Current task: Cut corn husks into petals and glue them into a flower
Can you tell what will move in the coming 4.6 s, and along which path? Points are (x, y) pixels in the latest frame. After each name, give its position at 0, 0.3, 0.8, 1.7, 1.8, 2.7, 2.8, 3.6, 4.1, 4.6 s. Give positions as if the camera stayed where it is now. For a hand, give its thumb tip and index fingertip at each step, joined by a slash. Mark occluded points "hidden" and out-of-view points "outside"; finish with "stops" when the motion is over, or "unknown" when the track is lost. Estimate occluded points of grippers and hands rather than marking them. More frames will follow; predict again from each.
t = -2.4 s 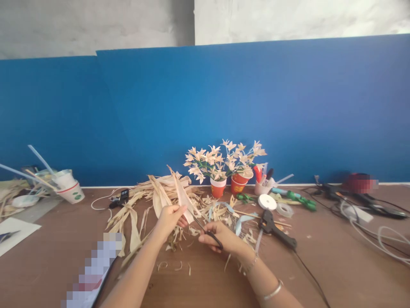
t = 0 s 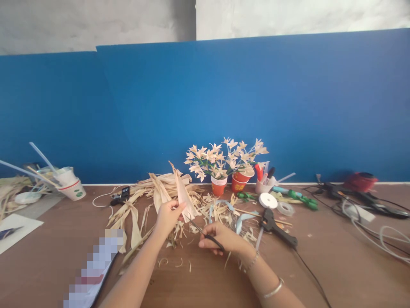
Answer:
pale corn husk piece: (184, 198) (184, 198) (179, 196) (176, 198) (176, 198) (177, 199) (177, 199) (184, 200) (187, 203) (187, 204)
left hand: (187, 203)/(183, 211) (187, 203)/(183, 210) (185, 201)/(184, 207) (184, 200)/(183, 204) (183, 201)/(184, 205) (185, 202)/(184, 207) (185, 201)/(184, 206) (188, 205)/(186, 208) (194, 212)/(191, 213) (195, 212)/(192, 213)
right hand: (198, 245)/(203, 246) (199, 244)/(205, 246) (198, 245)/(204, 244) (196, 242)/(202, 241) (195, 242)/(202, 241) (194, 241)/(202, 239) (194, 241)/(202, 240) (206, 242)/(210, 246) stops

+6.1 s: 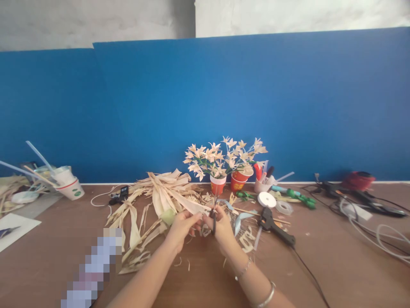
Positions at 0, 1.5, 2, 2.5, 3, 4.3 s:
pale corn husk piece: (190, 205) (180, 197) stops
black-handled scissors: (215, 216) (202, 226) (202, 225) (203, 226) (204, 228) (206, 229)
left hand: (203, 213)/(201, 216) (190, 202)/(188, 204) (189, 202)/(188, 203) (189, 203)/(188, 204) (189, 203)/(189, 205) (188, 202)/(188, 208)
right hand: (200, 216)/(208, 210) (192, 232)/(195, 233) (194, 229)/(198, 235) (195, 230)/(199, 238) (196, 232)/(200, 239) (198, 237)/(203, 242)

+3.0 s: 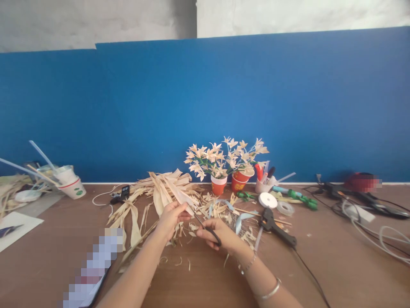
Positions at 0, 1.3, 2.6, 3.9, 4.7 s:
left hand: (190, 203)/(189, 205) (189, 202)/(188, 207) (189, 205)/(188, 208) (187, 204)/(182, 210) (188, 203)/(183, 209)
right hand: (197, 232)/(201, 239) (199, 237)/(204, 242) (201, 241)/(206, 245) (199, 245)/(203, 247) (201, 245)/(203, 247)

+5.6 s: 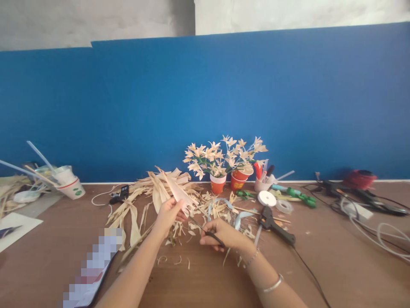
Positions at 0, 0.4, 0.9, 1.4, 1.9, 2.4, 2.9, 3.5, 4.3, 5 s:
pale corn husk piece: (179, 193) (178, 193) (176, 195) (176, 198) (174, 200) (175, 200) (181, 196) (186, 199) (189, 200) (182, 200)
black-handled scissors: (207, 233) (207, 232) (206, 230) (205, 230) (204, 230) (204, 230) (209, 230) (211, 231) (212, 234) (218, 237)
left hand: (187, 200)/(183, 204) (187, 199)/(184, 204) (186, 198)/(184, 204) (186, 199)/(184, 206) (185, 199)/(185, 206) (186, 200)/(184, 207) (187, 203)/(181, 209) (192, 207)/(184, 214) (194, 209)/(186, 216) (189, 206)/(187, 209)
right hand: (199, 243)/(205, 244) (199, 242)/(205, 243) (197, 240)/(203, 241) (195, 240)/(201, 241) (194, 239)/(201, 240) (194, 239)/(200, 240) (204, 240)/(207, 242) (207, 242)/(211, 245) (207, 245)/(210, 246) (216, 249)/(222, 251)

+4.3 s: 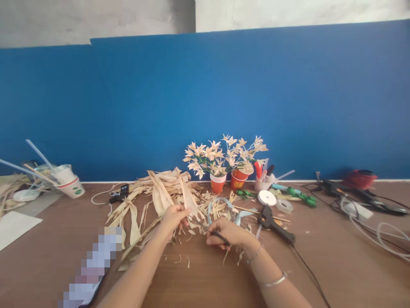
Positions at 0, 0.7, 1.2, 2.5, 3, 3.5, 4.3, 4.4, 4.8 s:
pale corn husk piece: (188, 199) (182, 200) (182, 199) (184, 199) (189, 201) (190, 206) stops
black-handled scissors: (212, 233) (217, 237) (218, 236) (222, 236) (218, 207) (209, 218) (209, 214) (210, 214) (211, 212)
left hand: (194, 208)/(186, 215) (189, 205)/(186, 208) (189, 204)/(188, 207) (190, 204)/(190, 207) (196, 208)/(195, 209) (201, 211)/(199, 212) unknown
right hand: (207, 244)/(210, 245) (216, 248)/(222, 250) (218, 247)/(223, 249) (222, 247)/(227, 248) (207, 209)/(210, 214) (199, 222)/(203, 221) (200, 220)/(201, 221) (201, 217)/(203, 220) (201, 214)/(205, 220)

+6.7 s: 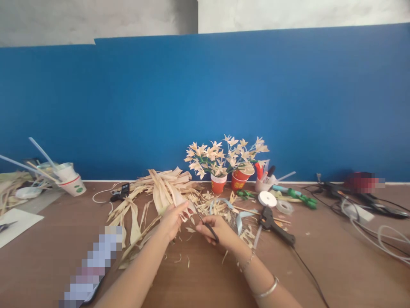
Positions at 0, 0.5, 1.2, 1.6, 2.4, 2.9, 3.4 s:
black-handled scissors: (204, 223) (205, 226) (207, 229) stops
right hand: (195, 228)/(199, 232) (196, 232)/(201, 236) (199, 238)/(204, 242) stops

